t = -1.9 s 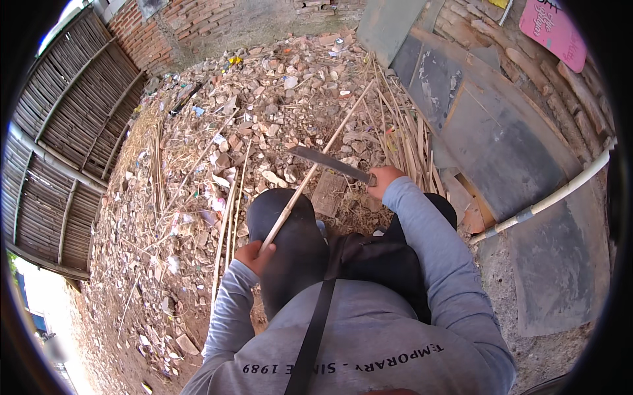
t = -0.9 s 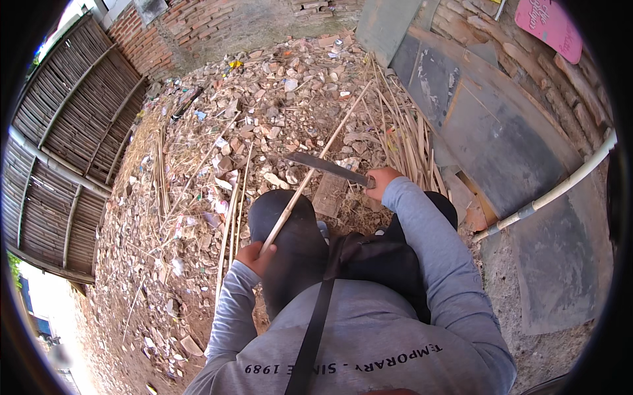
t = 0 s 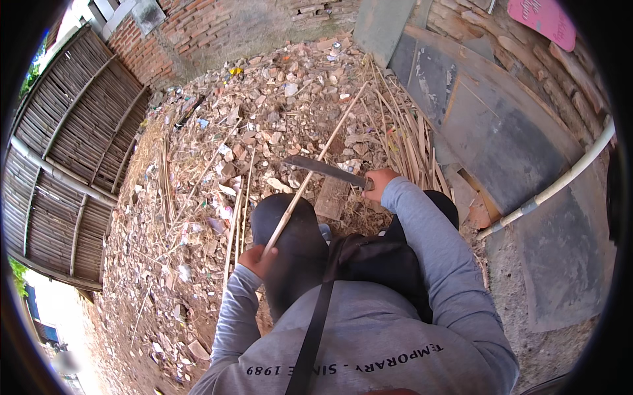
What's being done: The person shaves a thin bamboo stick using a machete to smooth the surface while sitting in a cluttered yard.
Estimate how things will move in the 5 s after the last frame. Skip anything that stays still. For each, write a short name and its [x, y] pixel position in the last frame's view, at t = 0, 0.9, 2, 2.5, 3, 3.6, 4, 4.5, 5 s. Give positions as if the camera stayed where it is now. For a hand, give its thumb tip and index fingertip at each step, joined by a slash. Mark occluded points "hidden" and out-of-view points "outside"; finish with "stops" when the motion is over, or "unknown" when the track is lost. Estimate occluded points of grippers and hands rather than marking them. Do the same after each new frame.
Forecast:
machete: [331, 171] [330, 171] [328, 171] [337, 165] [327, 189] [337, 165] [340, 163] [339, 162] [335, 167]

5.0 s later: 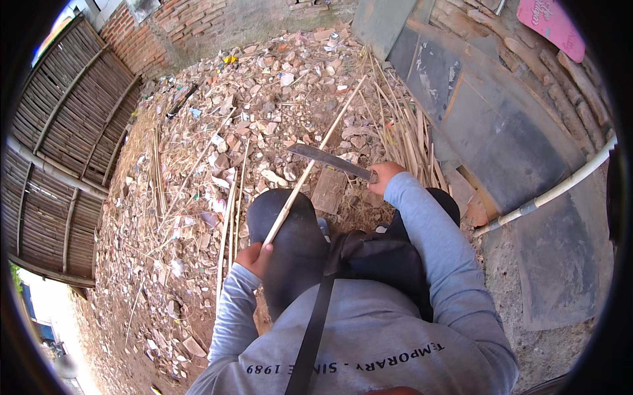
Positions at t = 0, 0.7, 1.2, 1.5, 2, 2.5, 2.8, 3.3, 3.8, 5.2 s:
machete: [334, 161] [332, 160] [333, 160] [331, 165] [329, 165] [328, 165] [327, 165] [322, 176] [333, 171] [327, 170]

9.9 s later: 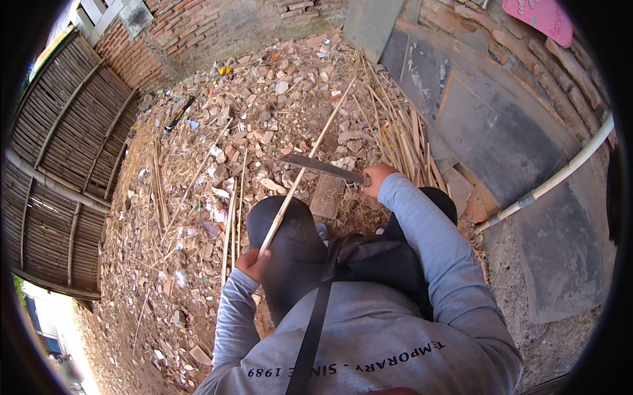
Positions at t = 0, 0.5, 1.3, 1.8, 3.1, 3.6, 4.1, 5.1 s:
machete: [327, 169] [325, 171] [316, 185] [319, 179] [324, 170] [323, 172] [322, 173] [330, 161]

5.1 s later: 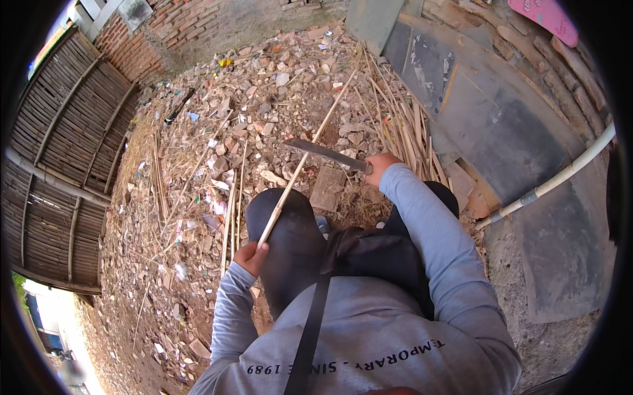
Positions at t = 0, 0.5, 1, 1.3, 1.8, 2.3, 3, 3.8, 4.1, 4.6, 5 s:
machete: [330, 154] [329, 154] [321, 164] [332, 151] [331, 154] [330, 157] [328, 160] stops
right hand: [368, 175]/[366, 168] [366, 179]/[366, 170] [361, 188]/[362, 178] [364, 177]/[367, 168] [365, 182]/[366, 172] [365, 182]/[367, 175] [365, 186]/[366, 176] stops

